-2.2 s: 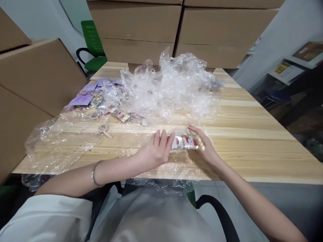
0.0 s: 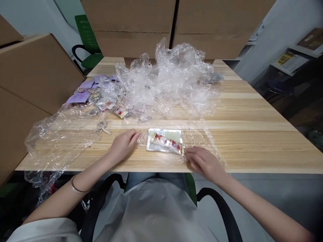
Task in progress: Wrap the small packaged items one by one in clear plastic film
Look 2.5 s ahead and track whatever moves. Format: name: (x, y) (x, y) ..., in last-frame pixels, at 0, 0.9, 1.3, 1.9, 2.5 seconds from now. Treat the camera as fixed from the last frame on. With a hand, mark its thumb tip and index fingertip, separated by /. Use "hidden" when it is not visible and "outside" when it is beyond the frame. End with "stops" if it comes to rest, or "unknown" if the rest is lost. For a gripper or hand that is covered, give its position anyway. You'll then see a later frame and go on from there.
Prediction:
sheet of clear plastic film: (169, 138) (167, 133) (164, 142) (169, 140) (166, 135)
left hand: (140, 134)/(135, 142) (151, 139)/(163, 132) (146, 146)/(146, 153) (124, 129)/(122, 121) (122, 133)/(125, 139)
right hand: (191, 159)/(185, 157) (179, 142)/(166, 132) (183, 145)/(178, 148) (221, 129)/(220, 128) (212, 137)/(204, 140)

